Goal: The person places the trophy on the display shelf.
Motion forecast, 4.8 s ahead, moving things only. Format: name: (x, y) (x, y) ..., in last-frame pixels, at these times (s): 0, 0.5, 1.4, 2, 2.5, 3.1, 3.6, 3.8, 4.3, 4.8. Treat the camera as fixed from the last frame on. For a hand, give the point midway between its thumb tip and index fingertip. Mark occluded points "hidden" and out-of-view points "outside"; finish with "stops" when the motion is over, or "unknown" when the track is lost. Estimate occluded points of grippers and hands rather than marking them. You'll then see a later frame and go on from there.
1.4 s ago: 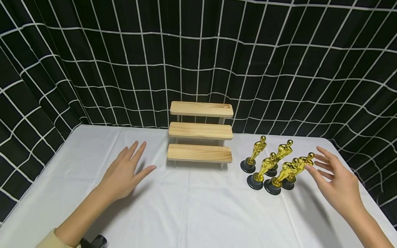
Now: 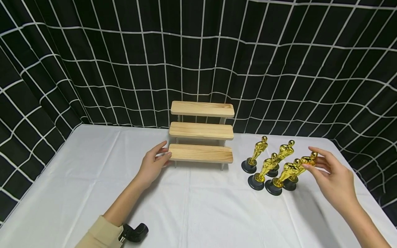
gold trophy with black base: (301, 170) (303, 167) (315, 149) (316, 130) (300, 117) (281, 105) (264, 97) (256, 93) (237, 88) (220, 85)
right hand: (305, 154) (311, 150) (321, 133) (323, 112) (308, 101) (289, 90) (272, 81) (265, 77) (246, 72) (229, 69)

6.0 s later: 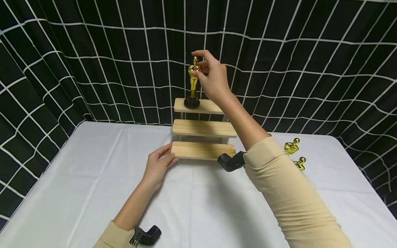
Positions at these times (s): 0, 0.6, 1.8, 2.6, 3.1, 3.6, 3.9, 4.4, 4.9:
right hand: (201, 69) (201, 69) (212, 96) (223, 123) (241, 136) (265, 143) (275, 145) (283, 149) (277, 152)

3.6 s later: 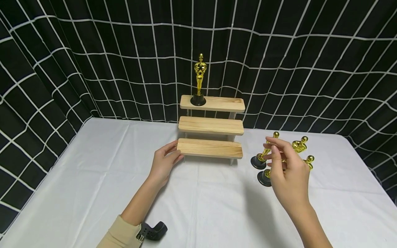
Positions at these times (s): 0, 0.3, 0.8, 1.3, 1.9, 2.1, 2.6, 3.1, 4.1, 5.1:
gold trophy with black base: (274, 167) (274, 167) (274, 167) (275, 167) (274, 170) (273, 170) (269, 164) (264, 156) (250, 123) (236, 93)
right hand: (272, 141) (283, 144) (291, 148) (284, 151) (281, 153) (280, 154) (279, 146) (274, 138) (261, 104) (246, 76)

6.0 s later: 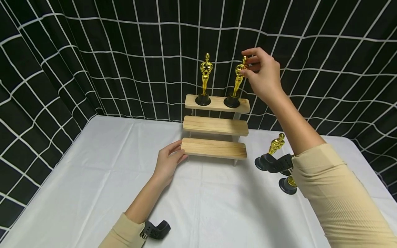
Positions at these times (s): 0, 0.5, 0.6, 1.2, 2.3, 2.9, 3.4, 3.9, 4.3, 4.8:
right hand: (246, 67) (247, 65) (249, 66) (255, 81) (268, 116) (285, 132) (306, 142) (321, 150) (313, 156) (310, 159)

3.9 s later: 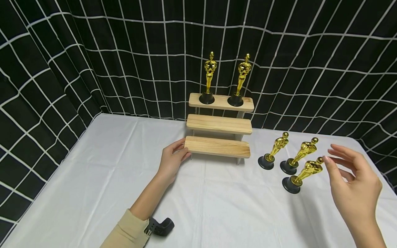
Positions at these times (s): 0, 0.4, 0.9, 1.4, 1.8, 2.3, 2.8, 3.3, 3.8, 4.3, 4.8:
gold trophy with black base: (303, 174) (303, 174) (304, 175) (301, 174) (293, 169) (276, 154) (253, 135) (232, 116) (219, 105) (212, 104) (211, 104)
right hand: (326, 149) (318, 156) (314, 158) (313, 157) (304, 152) (288, 138) (264, 118) (243, 99) (230, 89) (221, 89) (227, 92)

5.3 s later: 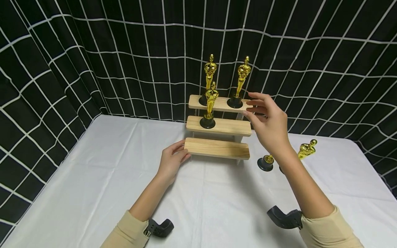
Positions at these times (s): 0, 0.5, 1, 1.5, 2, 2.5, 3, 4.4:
gold trophy with black base: (274, 152) (274, 152) (274, 152) (274, 152) (275, 152) (274, 142) (268, 124) (239, 108)
right hand: (251, 105) (278, 119) (287, 132) (282, 138) (282, 137) (283, 126) (277, 108) (247, 93)

